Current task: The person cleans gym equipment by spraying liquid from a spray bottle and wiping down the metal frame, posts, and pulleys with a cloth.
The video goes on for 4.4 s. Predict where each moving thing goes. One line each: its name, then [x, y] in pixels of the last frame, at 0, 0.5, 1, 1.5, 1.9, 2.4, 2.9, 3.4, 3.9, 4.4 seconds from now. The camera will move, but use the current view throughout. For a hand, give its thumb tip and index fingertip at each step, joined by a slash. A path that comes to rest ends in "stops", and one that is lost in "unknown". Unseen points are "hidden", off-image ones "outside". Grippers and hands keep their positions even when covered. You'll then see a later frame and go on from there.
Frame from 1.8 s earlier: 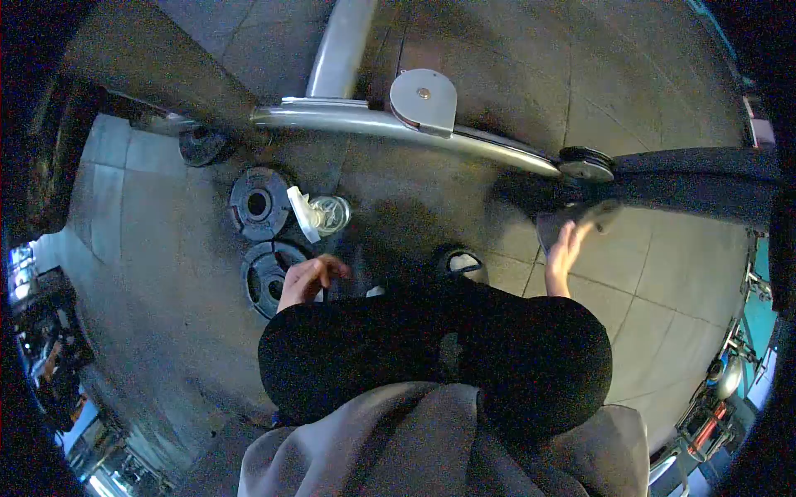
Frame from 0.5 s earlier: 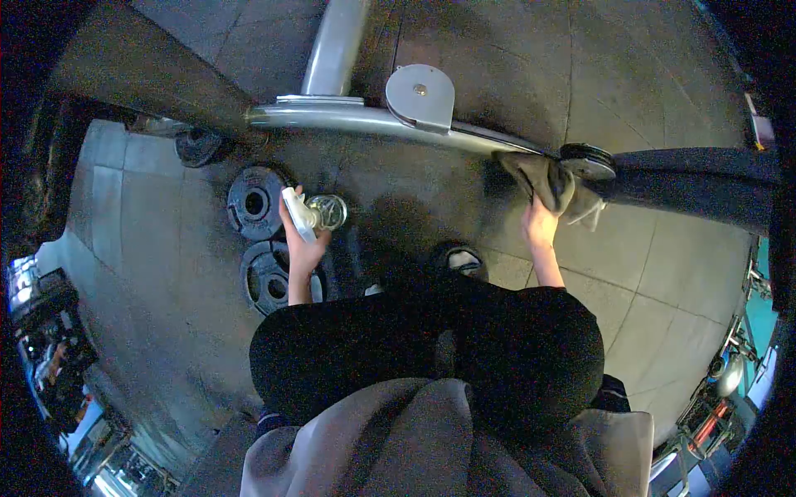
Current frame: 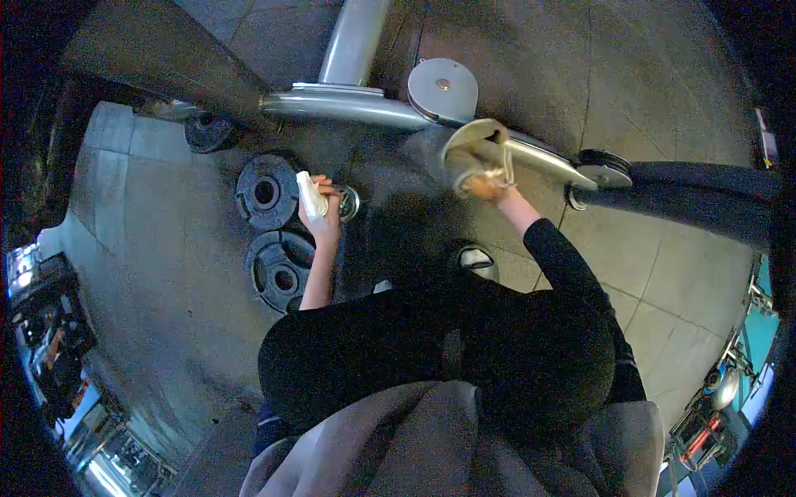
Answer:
clear spray bottle with white trigger: [326, 199] [326, 200] [325, 199] [326, 197] [323, 199] [325, 200] [328, 198] [555, 105] hidden [765, 283]
gray-brown cleaning cloth: [478, 154] [584, 200] [475, 173] [283, 114] [294, 116] [436, 152] [567, 199] [594, 269] [664, 331] [655, 317]
left hand: [333, 194]/[329, 188] [332, 193]/[328, 186] [335, 192]/[327, 182] [332, 194]/[319, 177] [329, 190]/[321, 178] [333, 194]/[322, 179] [332, 191]/[318, 172] [562, 134]/[576, 90] unknown
right hand: [495, 163]/[480, 155] [559, 214]/[555, 205] [485, 188]/[487, 185] [309, 128]/[299, 119] [323, 136]/[313, 128] [472, 180]/[459, 164] [581, 218]/[579, 196] [621, 275]/[615, 267] [668, 366]/[675, 342] [664, 356]/[670, 331]

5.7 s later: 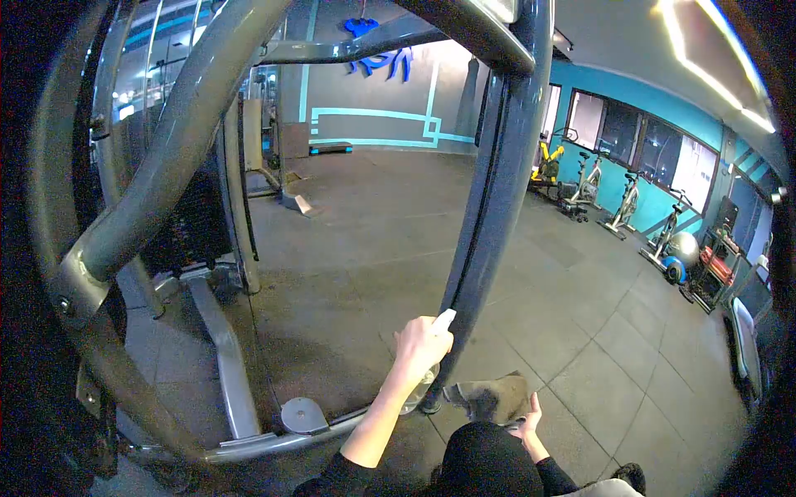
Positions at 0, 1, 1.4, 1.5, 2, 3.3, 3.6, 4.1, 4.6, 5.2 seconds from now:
clear spray bottle with white trigger: [425, 360] [447, 323] [432, 318] [444, 308] [477, 174] [456, 300] [447, 335] [450, 330] [441, 326] [464, 336]
gray-brown cleaning cloth: [494, 398] [565, 171] [565, 92] [570, 131] [556, 152] [548, 138] [550, 86] [496, 250] [520, 124] [475, 236]
left hand: [446, 332]/[444, 332] [465, 314]/[466, 295] [450, 313]/[452, 290] [460, 296]/[462, 272] [490, 124]/[494, 119] [468, 280]/[468, 278] [462, 318]/[464, 310] [466, 317]/[469, 300] [458, 319]/[459, 303] [485, 330]/[488, 312]
right hand: [535, 392]/[510, 389] [541, 192]/[556, 163] [534, 124]/[545, 92] [547, 144]/[547, 126] [541, 166]/[525, 155] [523, 162]/[535, 136] [519, 121]/[531, 91] [489, 274]/[474, 254] [521, 162]/[515, 129] [485, 257]/[478, 244]

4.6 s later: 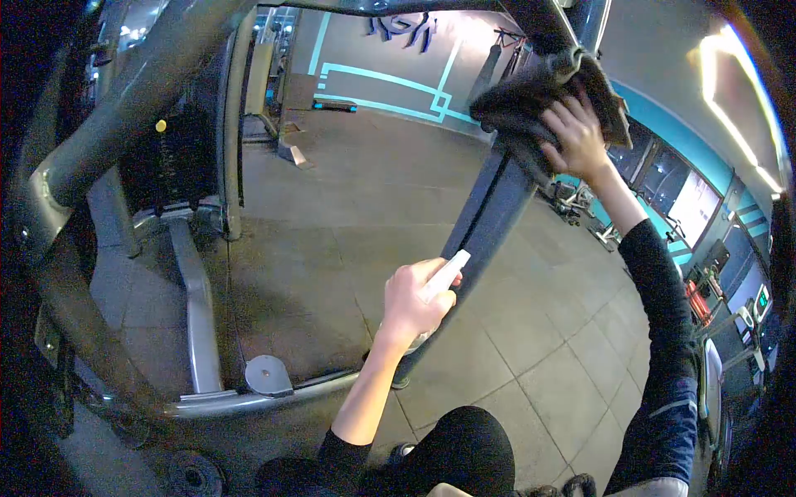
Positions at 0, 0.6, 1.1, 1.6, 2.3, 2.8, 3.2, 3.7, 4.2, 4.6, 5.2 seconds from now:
clear spray bottle with white trigger: [430, 301] [454, 315] [456, 320] [442, 315] [431, 311] [452, 315] [447, 316] [420, 302] [423, 301] [444, 306] [440, 315]
gray-brown cleaning cloth: [547, 109] [479, 213] [550, 90] [470, 258] [553, 94] [488, 241] [517, 178] [539, 154] [460, 316] [517, 220] [575, 94]
left hand: [449, 295]/[453, 279] [477, 312]/[483, 294] [479, 316]/[487, 298] [467, 312]/[473, 291] [454, 308]/[458, 289] [473, 313]/[481, 296] [470, 317]/[479, 294] [438, 299]/[450, 271] [442, 297]/[453, 267] [464, 302]/[480, 266] [460, 312]/[467, 289]
right hand: [541, 147]/[542, 113] [485, 236]/[480, 221] [509, 104]/[513, 86] [452, 296]/[441, 288] [548, 120]/[548, 84] [481, 279]/[474, 259] [519, 201]/[513, 175] [509, 169]/[545, 152] [429, 323]/[438, 312] [491, 216]/[502, 206] [555, 83]/[566, 95]

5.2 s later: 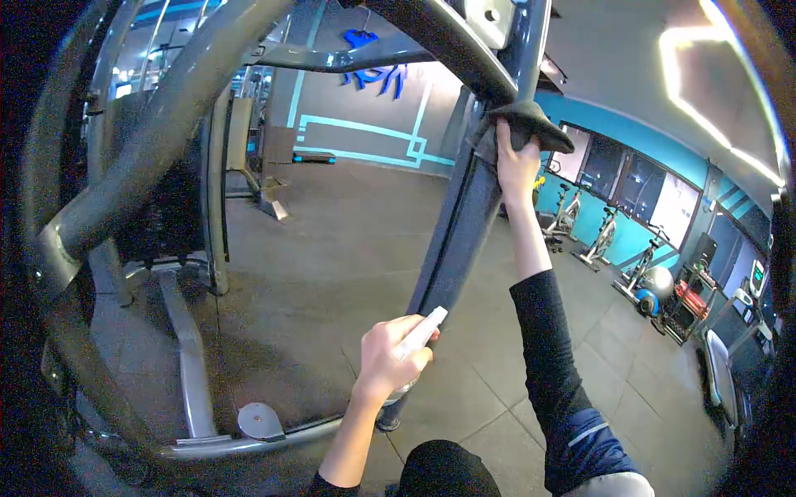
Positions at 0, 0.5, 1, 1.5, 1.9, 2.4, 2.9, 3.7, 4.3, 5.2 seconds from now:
clear spray bottle with white trigger: [408, 355] [395, 350] [388, 349] [378, 343] [370, 343] [373, 348] [374, 351] [373, 350] [356, 427] [383, 443]
gray-brown cleaning cloth: [522, 129] [508, 164] [491, 223] [472, 276] [459, 307] [438, 352] [426, 383] [419, 406] [407, 409] [436, 425]
left hand: [426, 352]/[432, 330] [411, 347]/[418, 325] [405, 345]/[412, 315] [395, 336]/[403, 313] [389, 338]/[391, 323] [394, 344]/[397, 329] [393, 346]/[396, 333] [391, 346]/[397, 329] [363, 413]/[368, 409] [385, 430]/[386, 429]
right hand: [500, 123]/[515, 131] [482, 162]/[510, 163] [466, 220]/[487, 219] [444, 275]/[459, 271] [429, 310]/[446, 300] [411, 359]/[423, 348] [397, 388]/[406, 379] [401, 421]/[406, 418] [385, 418]/[393, 412] [425, 442]/[428, 437]

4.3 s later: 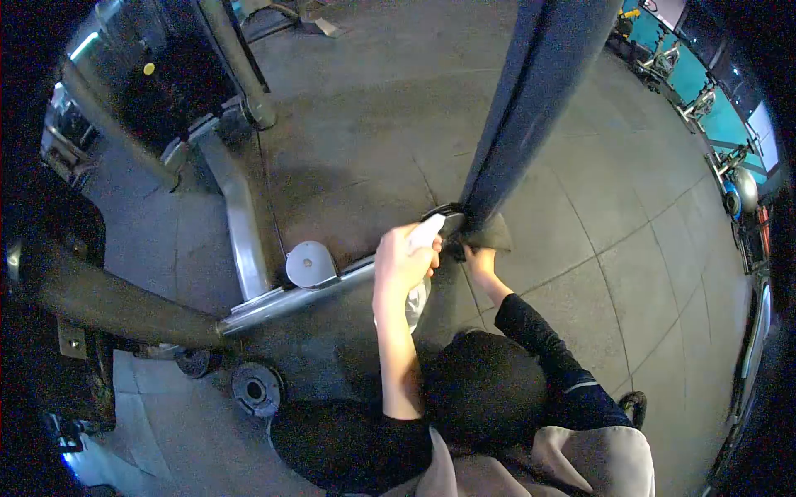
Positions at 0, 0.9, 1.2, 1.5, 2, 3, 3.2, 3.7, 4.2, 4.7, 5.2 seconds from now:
clear spray bottle with white trigger: [418, 271] [455, 280] [454, 282] [454, 279] [429, 289] stops
gray-brown cleaning cloth: [486, 235] [517, 262] [516, 257] [513, 256] [488, 235] stops
left hand: [429, 251]/[436, 244] [458, 263]/[459, 261] [459, 265]/[460, 264] [461, 264]/[460, 262] [437, 281]/[433, 266] stops
right hand: [460, 245]/[470, 237] [503, 282]/[506, 275] [503, 281]/[506, 275] [500, 278]/[502, 273] [464, 243]/[472, 232] stops

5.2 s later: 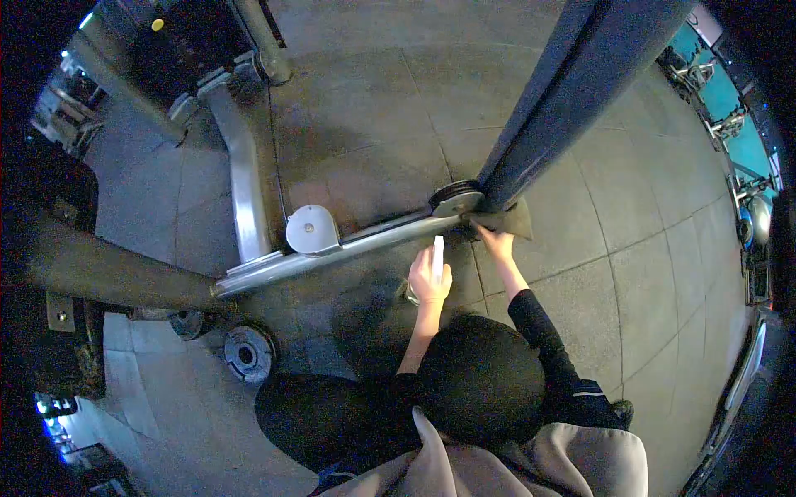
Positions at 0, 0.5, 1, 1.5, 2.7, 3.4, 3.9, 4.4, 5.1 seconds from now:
gray-brown cleaning cloth: [505, 220] [504, 219] [497, 230] [509, 225] [497, 237] [487, 230] [491, 229] [475, 234] [478, 229]
right hand: [475, 226]/[485, 211] [476, 228]/[486, 213] [467, 233]/[479, 223] [474, 226]/[492, 213] [453, 256]/[455, 243] [484, 238]/[469, 229] [480, 233]/[463, 218] [446, 238]/[427, 225] [445, 247]/[433, 233]

